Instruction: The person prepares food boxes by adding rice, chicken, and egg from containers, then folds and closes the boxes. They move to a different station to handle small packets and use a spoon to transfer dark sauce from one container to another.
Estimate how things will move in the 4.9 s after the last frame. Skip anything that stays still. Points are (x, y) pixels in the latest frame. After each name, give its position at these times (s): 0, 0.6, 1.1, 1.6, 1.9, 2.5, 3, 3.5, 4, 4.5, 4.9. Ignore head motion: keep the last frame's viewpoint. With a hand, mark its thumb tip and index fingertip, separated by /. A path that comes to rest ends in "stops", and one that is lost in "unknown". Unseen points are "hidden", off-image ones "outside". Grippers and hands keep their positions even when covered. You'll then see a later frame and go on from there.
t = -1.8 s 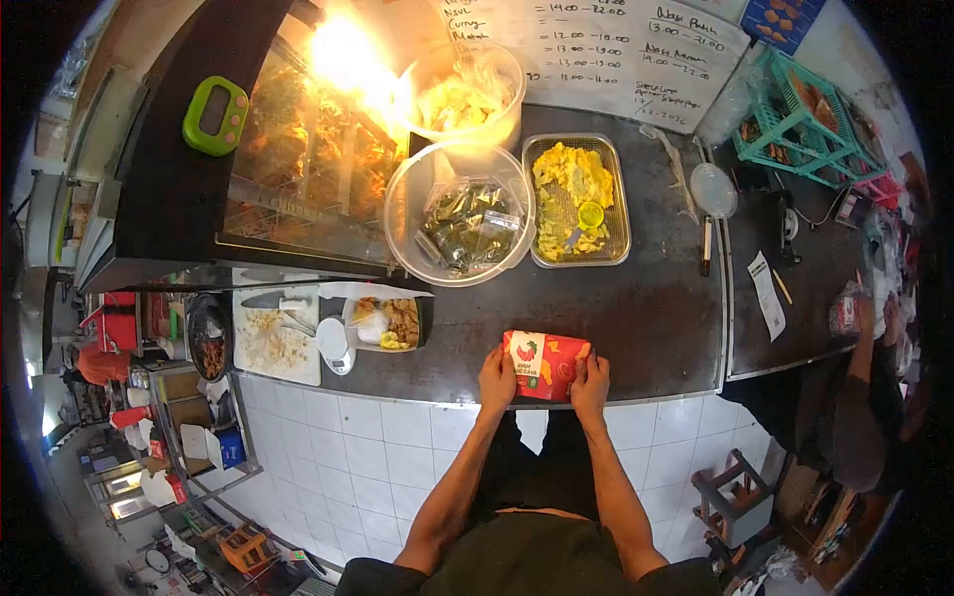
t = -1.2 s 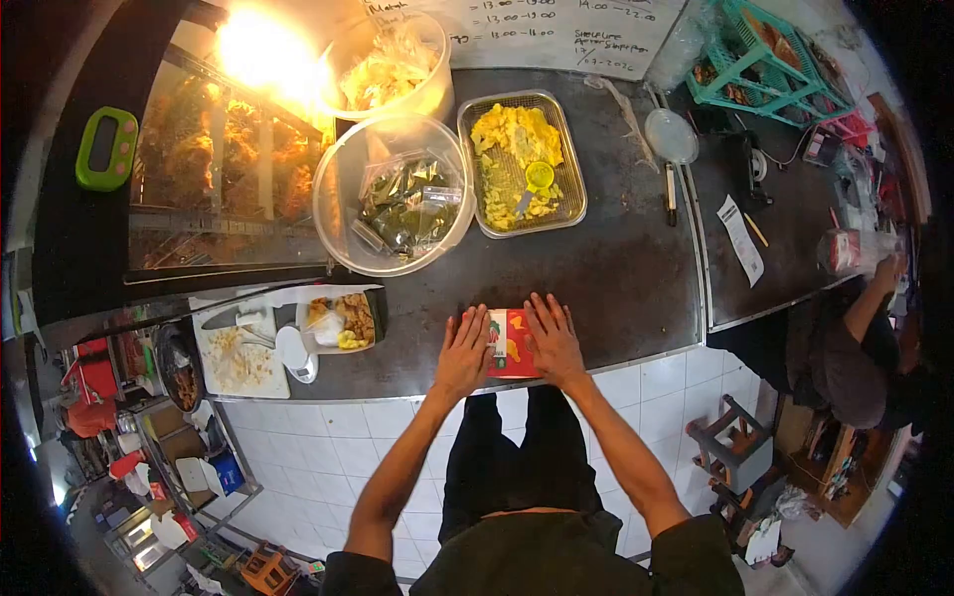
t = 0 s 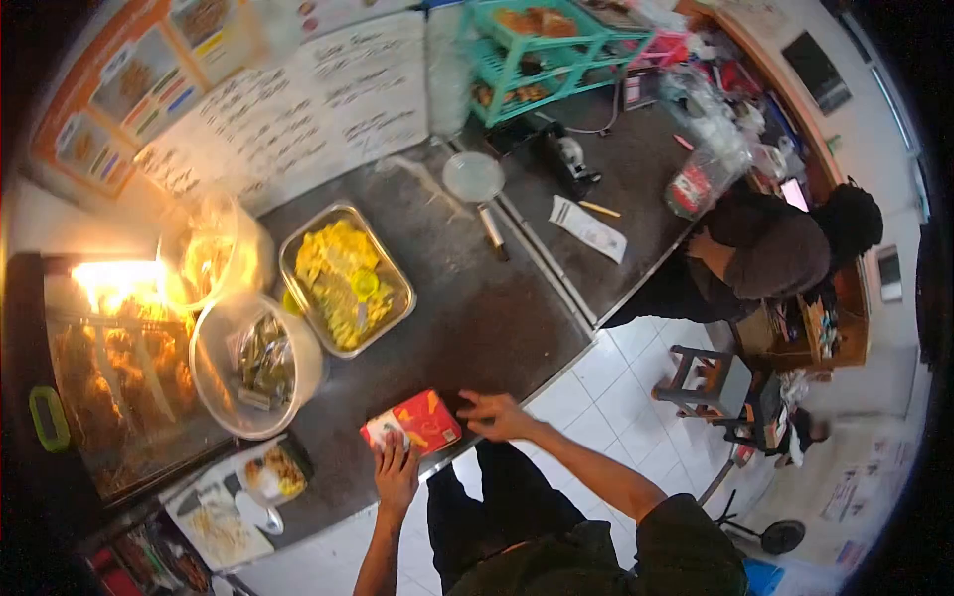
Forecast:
red takeaway food box: (411, 428) (411, 414) (414, 411) (420, 381) (423, 376) (471, 331) (522, 300) (522, 300) (522, 300) hidden hidden
red takeaway food box: (276, 472) (276, 472) (276, 472) (276, 472) (276, 472) (276, 472) (272, 475) (374, 453) (369, 461) (382, 452) (382, 455)
left hand: (419, 460)/(413, 445) (428, 442)/(417, 416) (430, 437)/(418, 414) (445, 400)/(426, 380) (437, 404)/(418, 383) (469, 383)/(452, 358) (278, 523)/(269, 521) (347, 485)/(348, 479) (313, 475)/(298, 464) (347, 474)/(336, 468) (350, 481)/(340, 470)
right hand: (474, 427)/(463, 415) (580, 161)/(586, 175) (598, 189)/(599, 195) (511, 324)/(514, 334) (444, 390)/(454, 394) (460, 425)/(461, 415) (296, 471)/(300, 458) (406, 447)/(419, 437) (403, 420)/(393, 414) (419, 441)/(420, 431) (422, 439)/(419, 432)

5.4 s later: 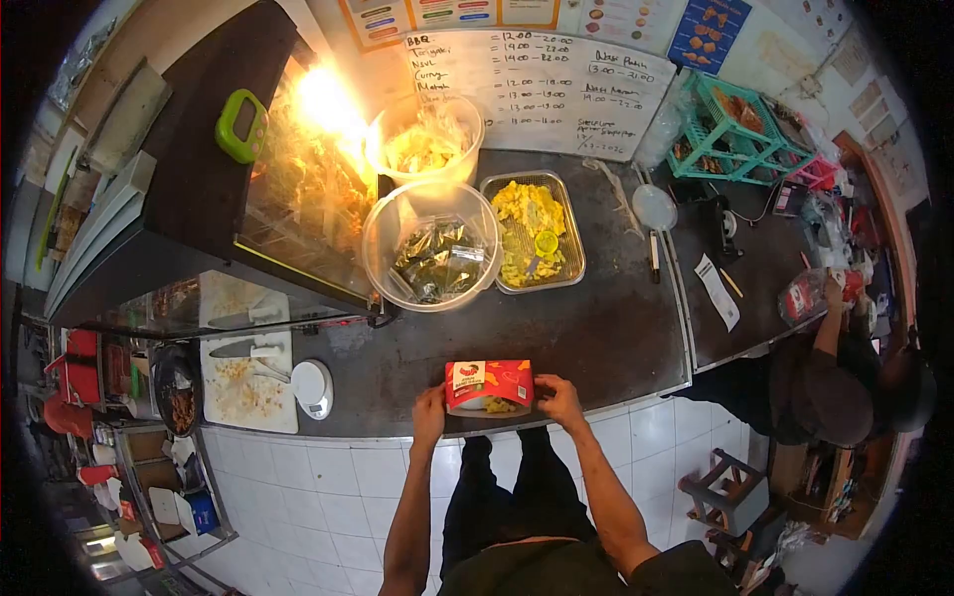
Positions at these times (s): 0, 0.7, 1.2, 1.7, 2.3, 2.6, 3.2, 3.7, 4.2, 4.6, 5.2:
red takeaway food box: (489, 387) (488, 392) (485, 390) (484, 389) (489, 387) (494, 379) (548, 349) (566, 335) (573, 329) (601, 307) (600, 321)
left hand: (440, 394)/(443, 385) (451, 388)/(447, 384) (465, 382)/(451, 358) (470, 419)/(471, 368) (465, 418)/(467, 391) (483, 414)/(493, 398) (549, 379)/(553, 361) (571, 362)/(574, 344) (575, 357)/(582, 337) (602, 343)/(600, 325) (603, 352)/(602, 334)
right hand: (537, 394)/(535, 378) (523, 381)/(528, 384) (496, 377)/(505, 348) (512, 416)/(492, 376) (521, 412)/(511, 395) (540, 407)/(527, 392) (742, 235)/(748, 246) (752, 254)/(748, 257) (741, 274)/(743, 281) (638, 306)/(641, 321) (609, 340)/(620, 338)

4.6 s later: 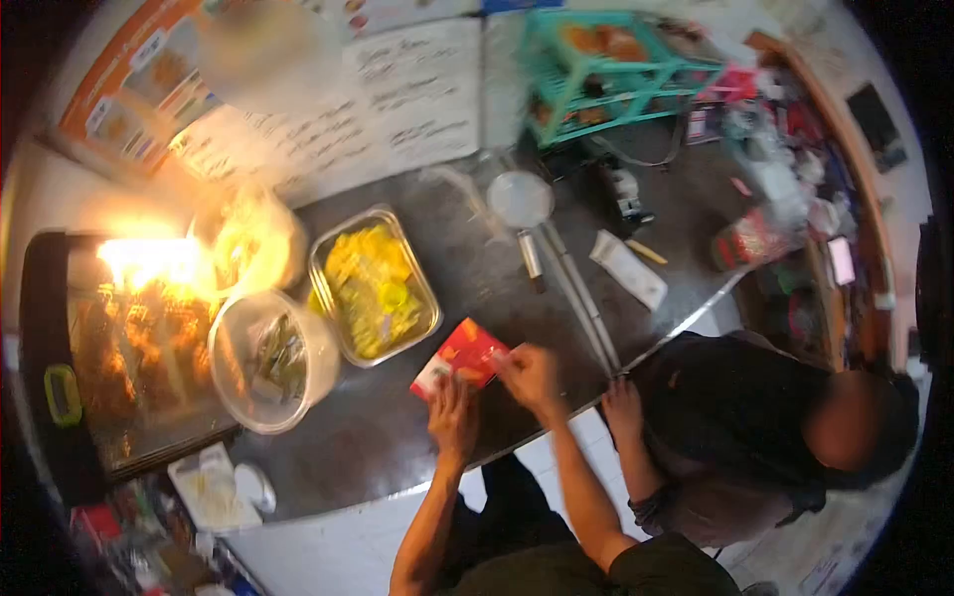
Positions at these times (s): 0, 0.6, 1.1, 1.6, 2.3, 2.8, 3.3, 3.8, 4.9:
red takeaway food box: (459, 362) (471, 377) (617, 376) hidden hidden hidden hidden hidden hidden
left hand: (475, 397)/(466, 381) (476, 410)/(469, 392) (586, 444)/(585, 425) (491, 547)/(500, 543) outside outside outside outside outside
right hand: (496, 358)/(508, 369) (499, 374)/(513, 366) (570, 496)/(568, 497) (415, 585)/(413, 583) outside outside outside outside outside

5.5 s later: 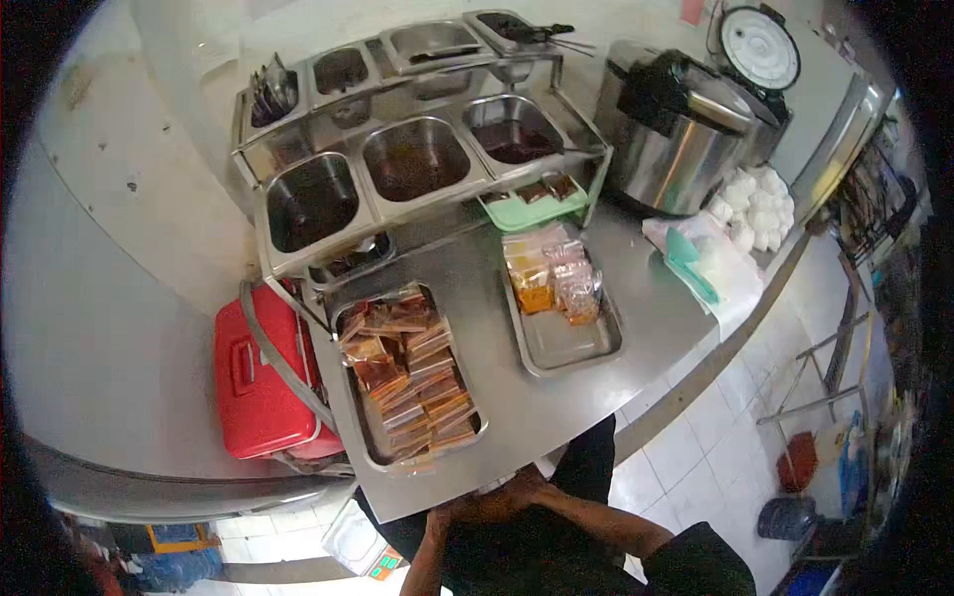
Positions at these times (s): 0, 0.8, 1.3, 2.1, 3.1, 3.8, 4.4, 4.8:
steel tray with yellow sauce packets: (560, 299) (560, 299) (560, 299) (560, 299) (560, 299) (602, 297) (622, 275) (622, 275)
left hand: (466, 499)/(462, 487) (465, 585)/(470, 572) outside/(483, 587) outside (384, 561)/(384, 555) (360, 469)/(347, 455) (363, 456)/(356, 446) (360, 464)/(348, 451)
right hand: (488, 503)/(490, 497) (557, 519)/(551, 516) (562, 499)/(555, 500) (565, 492)/(558, 491) (541, 432)/(548, 417) (584, 360)/(595, 364) (485, 253)/(482, 253) (512, 180)/(517, 183)

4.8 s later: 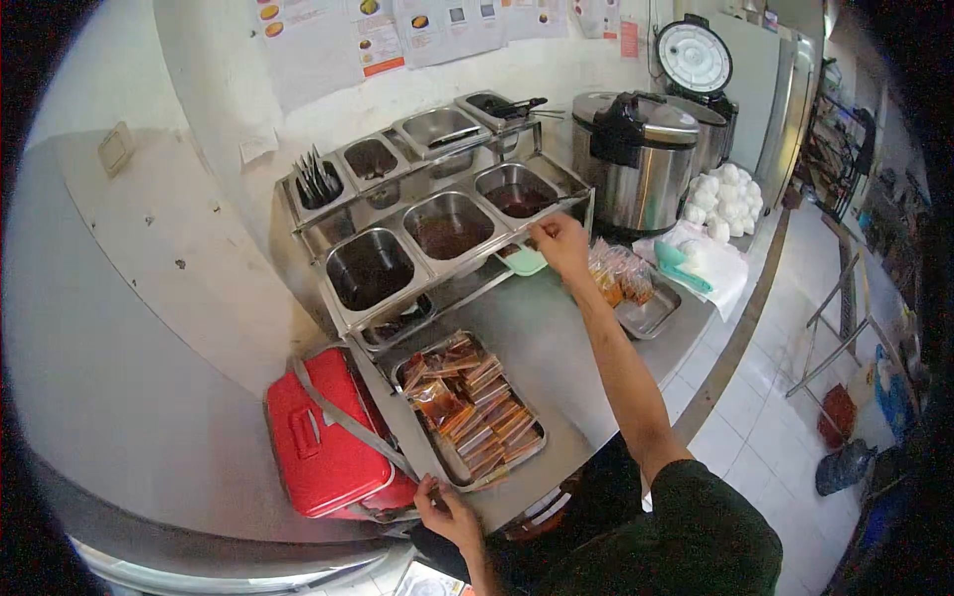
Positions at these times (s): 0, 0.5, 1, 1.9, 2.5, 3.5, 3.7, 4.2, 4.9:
steel tray full of brown sauce packets: (470, 411) (470, 411) (470, 411) (470, 411) (467, 408) (347, 483) (307, 466) (308, 436) (325, 393)
steel pan of brown sauce: (449, 226) (449, 226) (449, 226) (451, 220) (506, 232) (580, 354) stops
steel pan of dark red sauce: (517, 192) (516, 190) (538, 180) stops
left hand: (444, 487)/(430, 479) (442, 484)/(431, 478) (443, 484)/(431, 479) (436, 480)/(424, 474) (448, 475)/(440, 477) (314, 559)/(315, 549) (276, 542)/(282, 533) (265, 488)/(257, 474) (309, 424)/(286, 422)
right hand: (528, 229)/(532, 231) (516, 221)/(520, 219) (540, 208)/(545, 207) (482, 202)/(480, 202) (550, 206)/(538, 202) (613, 341)/(610, 332) (611, 339)/(610, 328) (613, 337)/(615, 335) (614, 333)/(611, 330)

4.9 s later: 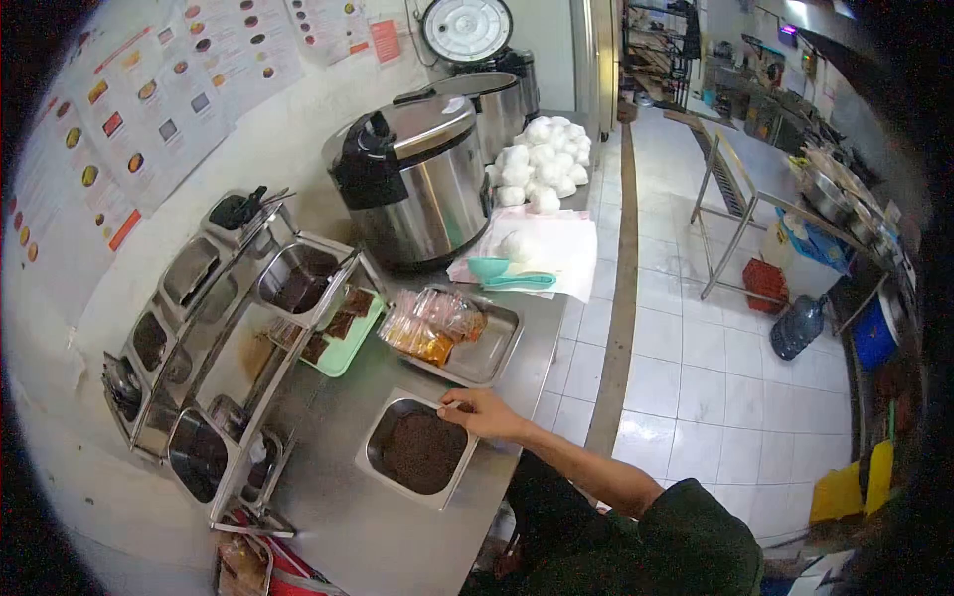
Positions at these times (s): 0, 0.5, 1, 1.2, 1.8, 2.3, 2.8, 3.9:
steel pan of brown sauce: (419, 447) (413, 449) (392, 460) (390, 462) (352, 507) stops
small black ladle: (252, 207) (252, 207) (252, 207) (252, 207) (252, 207) (242, 203) (232, 200) (209, 193)
left hand: (253, 590)/(239, 593) (235, 588)/(228, 594) outside outside (375, 576)/(351, 570) (389, 582)/(368, 582) stops
right hand: (440, 414)/(442, 405) (435, 413)/(438, 406) (405, 422)/(406, 416) (402, 424)/(404, 420) (362, 479)/(369, 470) (228, 195)/(231, 178) (242, 187)/(241, 175) (267, 164)/(258, 162)

